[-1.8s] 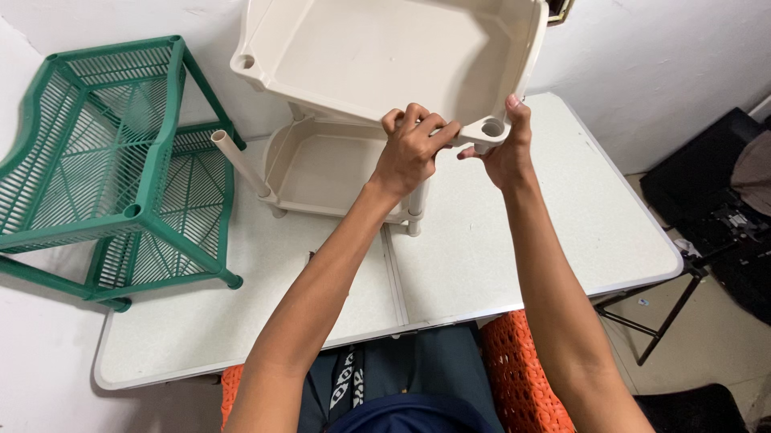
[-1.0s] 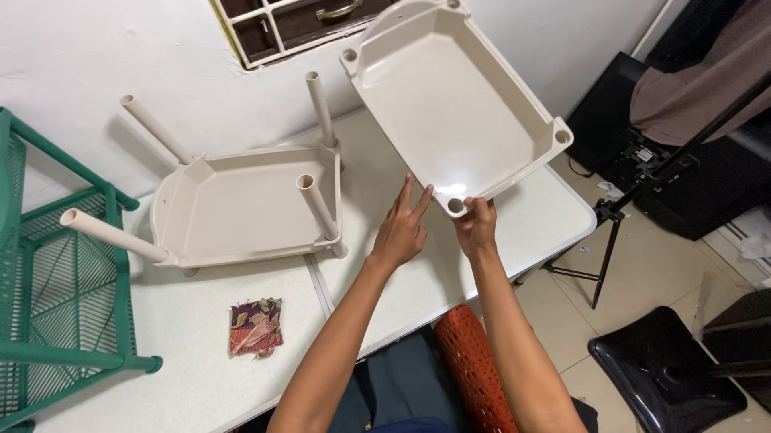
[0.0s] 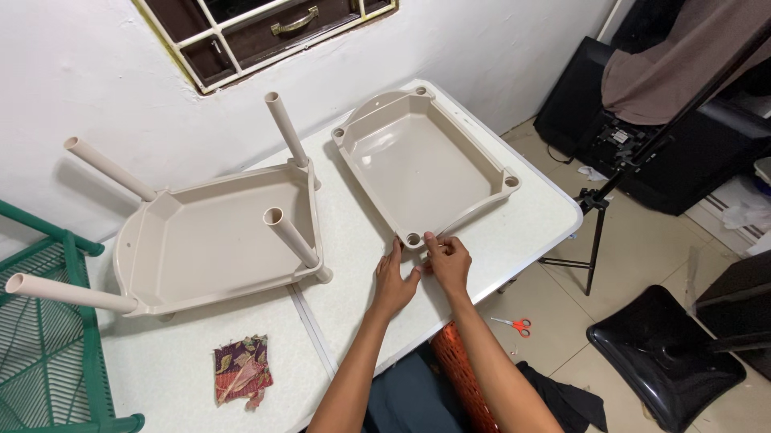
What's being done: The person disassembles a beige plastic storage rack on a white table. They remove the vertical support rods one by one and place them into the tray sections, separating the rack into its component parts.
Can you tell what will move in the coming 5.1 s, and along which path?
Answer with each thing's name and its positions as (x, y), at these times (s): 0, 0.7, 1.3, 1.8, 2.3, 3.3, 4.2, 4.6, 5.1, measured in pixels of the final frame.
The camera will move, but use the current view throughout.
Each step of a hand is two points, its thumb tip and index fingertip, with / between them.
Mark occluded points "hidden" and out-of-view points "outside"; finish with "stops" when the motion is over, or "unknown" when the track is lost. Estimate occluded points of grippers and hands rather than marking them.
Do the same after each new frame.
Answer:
beige plastic tray: (424, 165) (445, 144) (438, 140) stops
beige plastic tray with feet: (219, 241) (219, 241) (219, 241) (219, 241) (219, 245) (259, 225) stops
beige support rod: (293, 238) (293, 238) (293, 238) (293, 238) (293, 238) (293, 238) (223, 288) (223, 286) (213, 299)
left hand: (417, 271)/(393, 238) (444, 252)/(423, 215) (422, 270)/(423, 246) (325, 293)/(325, 280) (303, 313)/(262, 283) (281, 311)/(260, 289) (227, 279)/(238, 293) (239, 285)/(246, 303) (233, 290)/(230, 304)
right hand: (427, 235)/(434, 242) (449, 215)/(451, 223) (442, 231)/(443, 234) (362, 268)/(357, 248) (317, 286)/(301, 250) (308, 289)/(296, 271) (290, 305)/(300, 286) stops

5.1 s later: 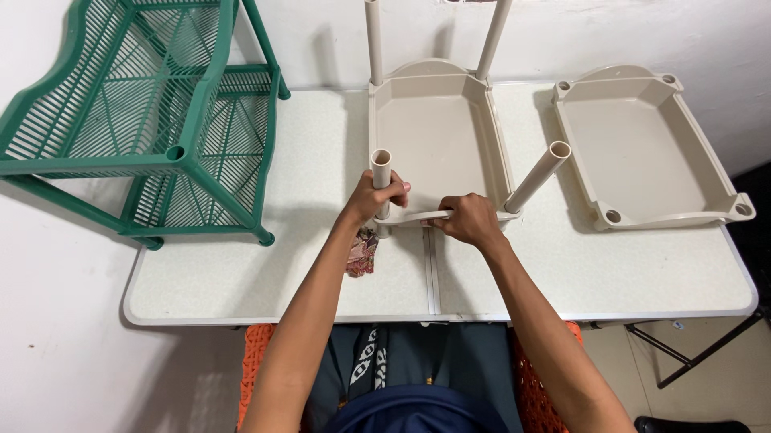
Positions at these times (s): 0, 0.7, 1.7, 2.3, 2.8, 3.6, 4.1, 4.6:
left hand: (402, 185)/(395, 194) (401, 184)/(395, 199) (398, 196)/(386, 186) (394, 205)/(375, 187) (396, 202)/(376, 188) (394, 204)/(378, 186) (391, 209)/(378, 187) (394, 211)/(382, 202)

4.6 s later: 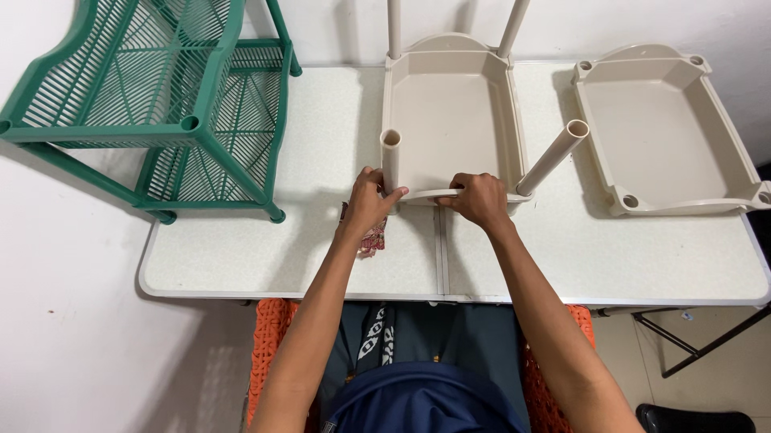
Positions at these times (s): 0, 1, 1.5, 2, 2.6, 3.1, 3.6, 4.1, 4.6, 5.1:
beige support rod: (390, 164) (429, 135) (562, 80) (650, 97) (613, 150) (603, 142) (606, 149) stops
left hand: (404, 193)/(392, 185) (450, 177)/(452, 170) (588, 157)/(581, 128) (623, 177)/(633, 152) (582, 198)/(591, 178) (581, 200)/(588, 179) (565, 212)/(571, 184) (493, 182)/(495, 177) (485, 184)/(472, 197) (486, 183)/(472, 196)
right hand: (436, 203)/(455, 194) (461, 200)/(448, 180) (576, 167)/(580, 144) (643, 161)/(647, 148) (619, 171)/(621, 174) (608, 178)/(603, 184) (576, 175)/(572, 166) (525, 161)/(532, 152) (522, 146)/(529, 169) (518, 148)/(531, 171)

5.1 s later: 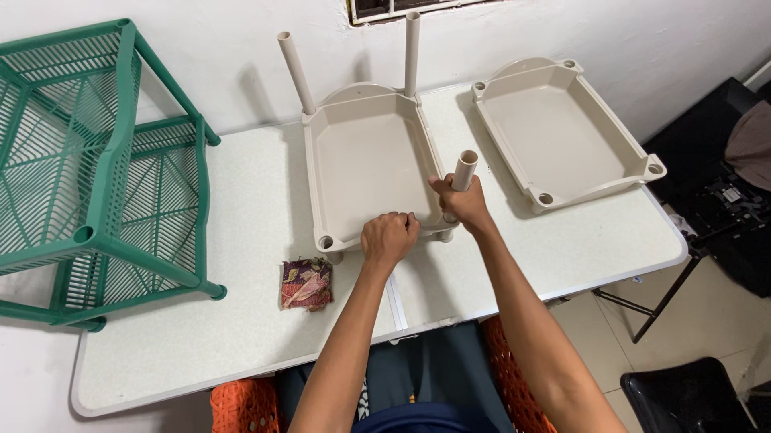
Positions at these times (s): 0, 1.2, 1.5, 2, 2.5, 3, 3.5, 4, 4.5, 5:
right hand: (430, 177)/(447, 196) (440, 175)/(448, 193) (425, 188)/(446, 202) (425, 189)/(443, 201) (424, 191)/(445, 200) (429, 192)/(436, 190) (432, 192)/(441, 185) (442, 204)/(452, 193) (444, 206)/(455, 192) (448, 207)/(448, 189)

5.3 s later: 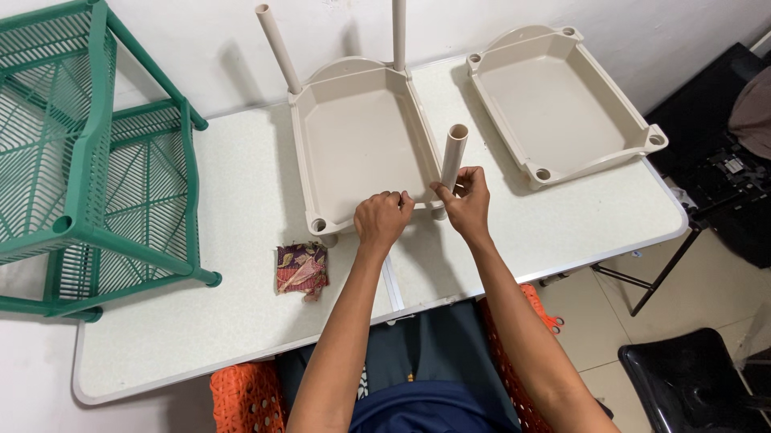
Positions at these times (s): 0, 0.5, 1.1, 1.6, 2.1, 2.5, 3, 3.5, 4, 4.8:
beige support rod: (452, 160) (451, 161) (452, 160) (452, 160) (453, 160) (452, 159) (454, 160) (450, 163) (433, 162) (436, 147)
right hand: (436, 184)/(455, 178) (441, 187)/(444, 169) (440, 191)/(443, 173) (441, 186)/(448, 168) (437, 187)/(452, 179) (434, 188)/(453, 175) (433, 192)/(458, 174) (435, 194)/(444, 175) (431, 197)/(443, 172) (439, 186)/(447, 163)

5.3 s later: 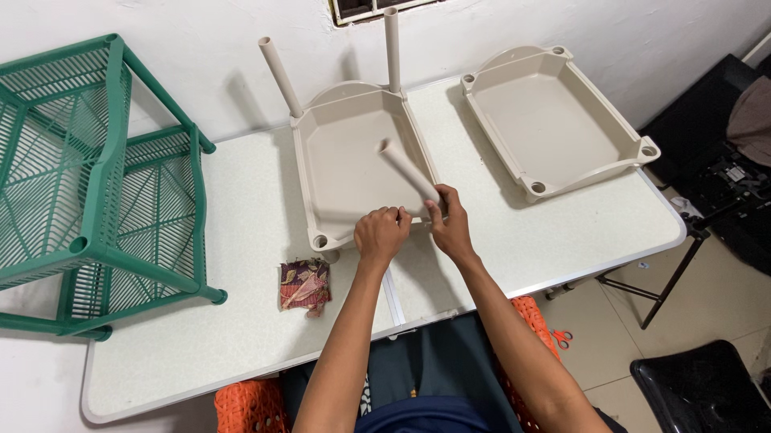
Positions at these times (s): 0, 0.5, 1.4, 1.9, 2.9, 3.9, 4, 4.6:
beige support rod: (411, 173) (464, 153) (518, 137) (519, 139) (520, 148) stops
left hand: (402, 208)/(397, 219) (402, 209)/(395, 221) (512, 205)/(519, 180) (508, 203)/(520, 187) (444, 207)/(442, 203) (379, 239)/(330, 225) (378, 240)/(329, 231) (319, 247)/(300, 221)
right hand: (427, 200)/(433, 190) (469, 199)/(463, 178) (535, 167)/(539, 157) (527, 169)/(534, 158) (435, 194)/(444, 180) (403, 222)/(406, 201) (389, 224)/(394, 204) (418, 190)/(433, 184)

